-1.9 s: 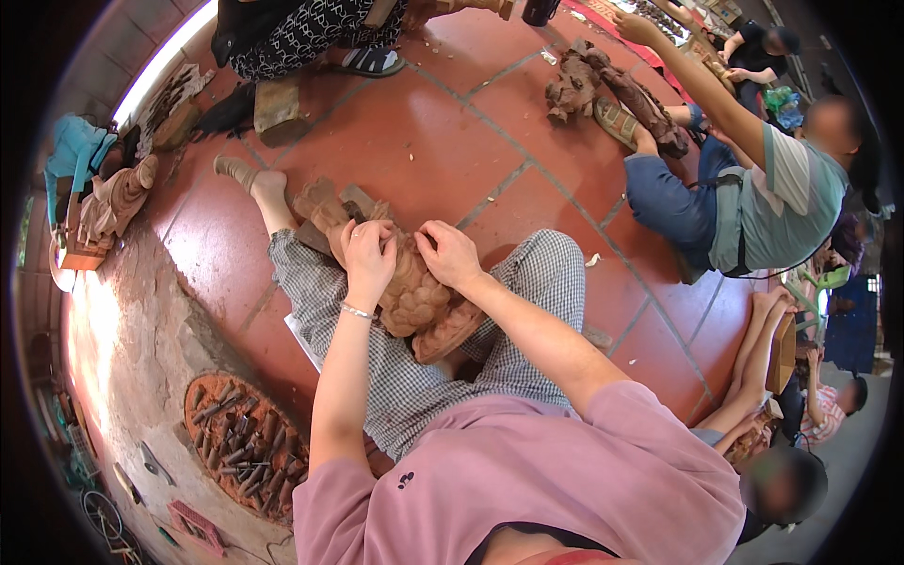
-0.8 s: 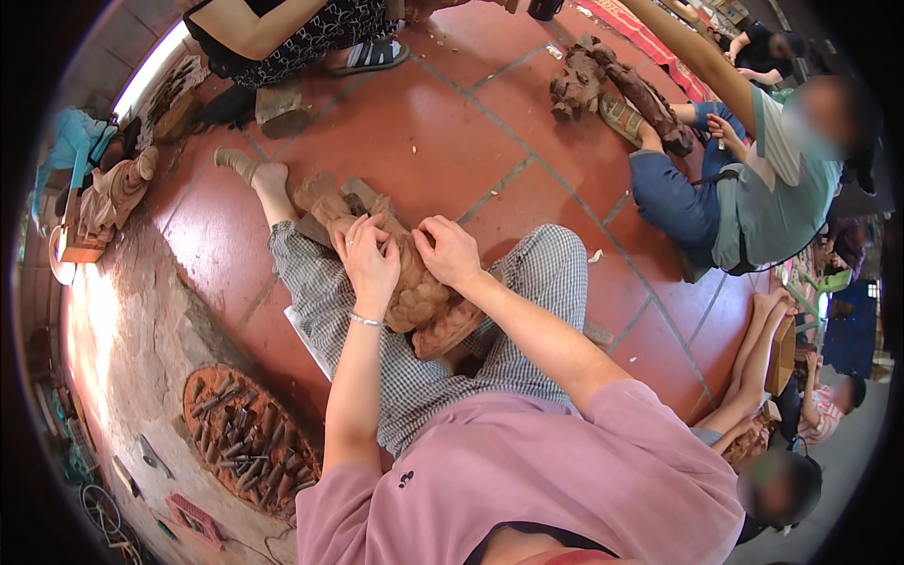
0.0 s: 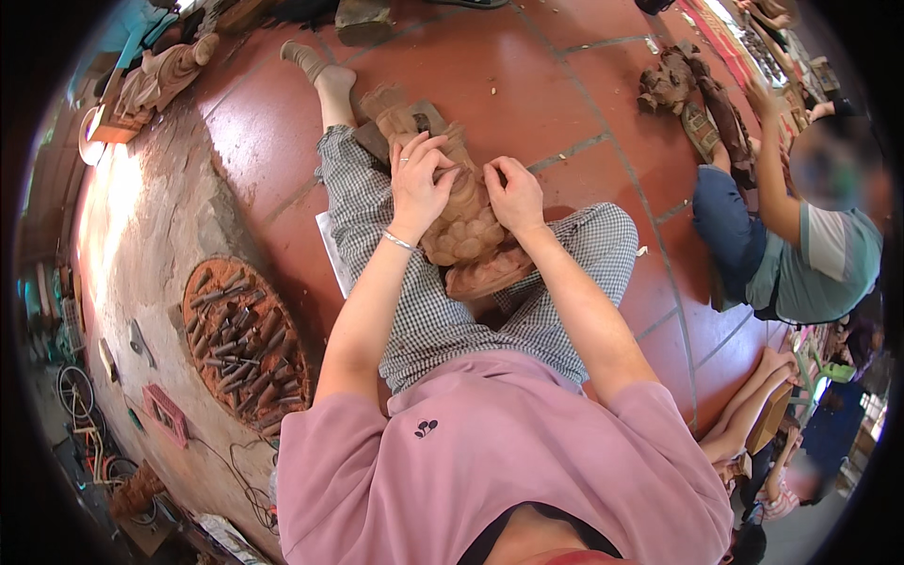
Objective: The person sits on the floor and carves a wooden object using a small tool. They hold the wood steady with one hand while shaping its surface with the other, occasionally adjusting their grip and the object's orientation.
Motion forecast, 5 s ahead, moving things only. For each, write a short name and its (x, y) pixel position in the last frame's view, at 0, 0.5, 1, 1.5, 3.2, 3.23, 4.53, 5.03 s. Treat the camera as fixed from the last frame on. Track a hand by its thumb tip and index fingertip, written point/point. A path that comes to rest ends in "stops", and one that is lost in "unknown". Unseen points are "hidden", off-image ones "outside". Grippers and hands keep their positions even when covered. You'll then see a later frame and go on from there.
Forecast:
carved wooden statue: (458, 198) (450, 195) (447, 197) (449, 196) (471, 218) (471, 219) (454, 192) (467, 192)
small brown sanding tool: (459, 168) (446, 181) (430, 179) (435, 181) hidden hidden (444, 195) (463, 192)
left hand: (450, 170)/(440, 168) (438, 179)/(432, 177) (429, 174)/(424, 171) (430, 174)/(430, 170) (466, 164)/(458, 162) (467, 168)/(460, 167) (440, 197)/(433, 194) (464, 194)/(452, 194)

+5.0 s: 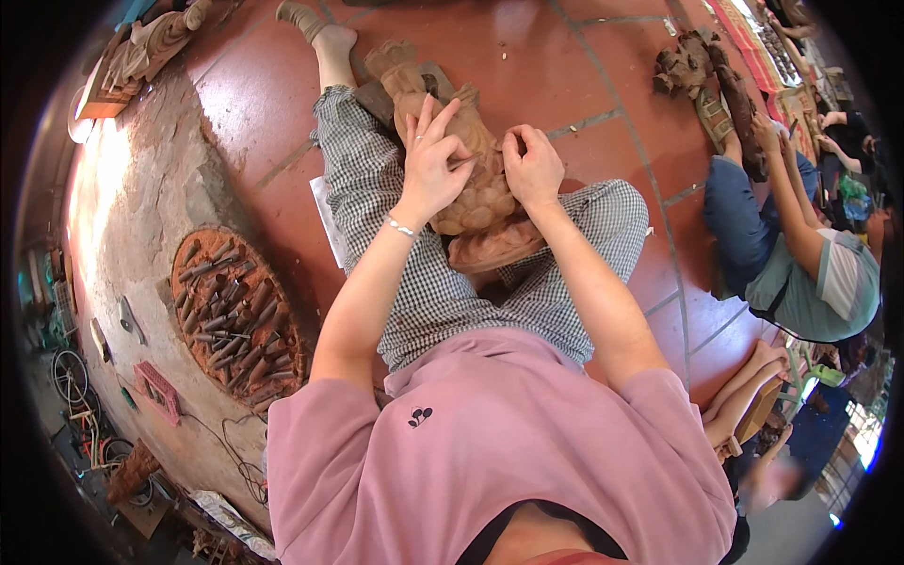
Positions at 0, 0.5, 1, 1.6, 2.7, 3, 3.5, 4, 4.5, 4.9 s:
carved wooden statue: (476, 158) (482, 179) (476, 179) (478, 184) (476, 174) (473, 174) (457, 158) (471, 169) (485, 177) (490, 176)
small brown sanding tool: (473, 158) hidden hidden hidden hidden hidden (433, 169) (489, 164) (497, 152) (496, 150)
left hand: (474, 160)/(461, 160) (473, 142)/(467, 143) (471, 127)/(463, 127) (469, 139)/(463, 141) (470, 136)/(464, 138) (468, 154)/(458, 158) (432, 166)/(418, 167) (483, 163)/(471, 159) (489, 156)/(479, 162) (487, 157)/(481, 162)

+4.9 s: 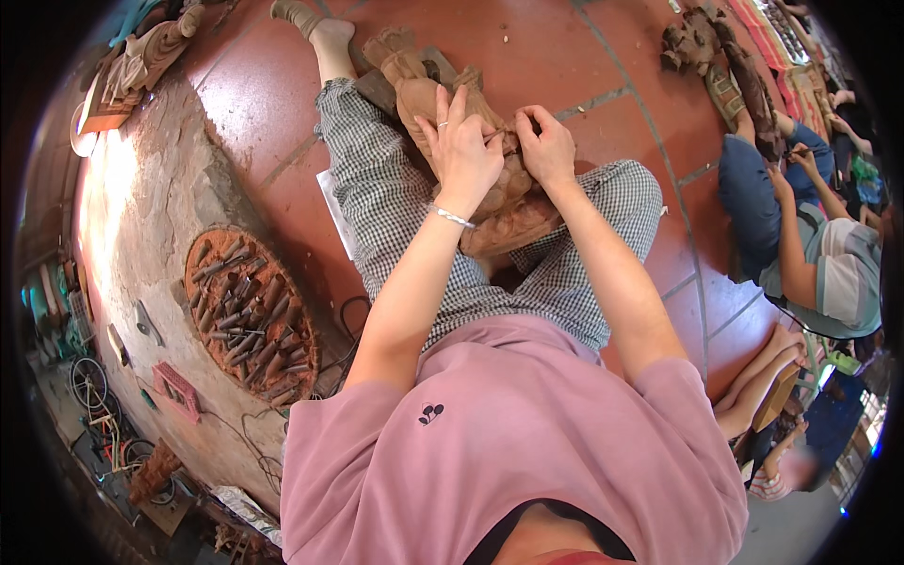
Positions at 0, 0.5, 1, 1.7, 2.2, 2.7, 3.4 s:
carved wooden statue: (499, 161) (491, 158) (471, 144) (465, 135) stops
small brown sanding tool: (503, 134) (497, 152) (446, 115) (492, 221) (512, 200) hidden hidden
left hand: (494, 142)/(488, 147) (490, 152)/(479, 150) (452, 127)/(441, 121) (481, 221)/(488, 212) (462, 196)/(465, 166) (434, 167)/(419, 130) (443, 157)/(421, 134)
right hand: (519, 116)/(521, 116) (520, 117)/(521, 117) (534, 129)/(534, 116) (500, 255)/(504, 237) (515, 218)/(521, 206) (473, 179)/(469, 164) (471, 169)/(467, 156)

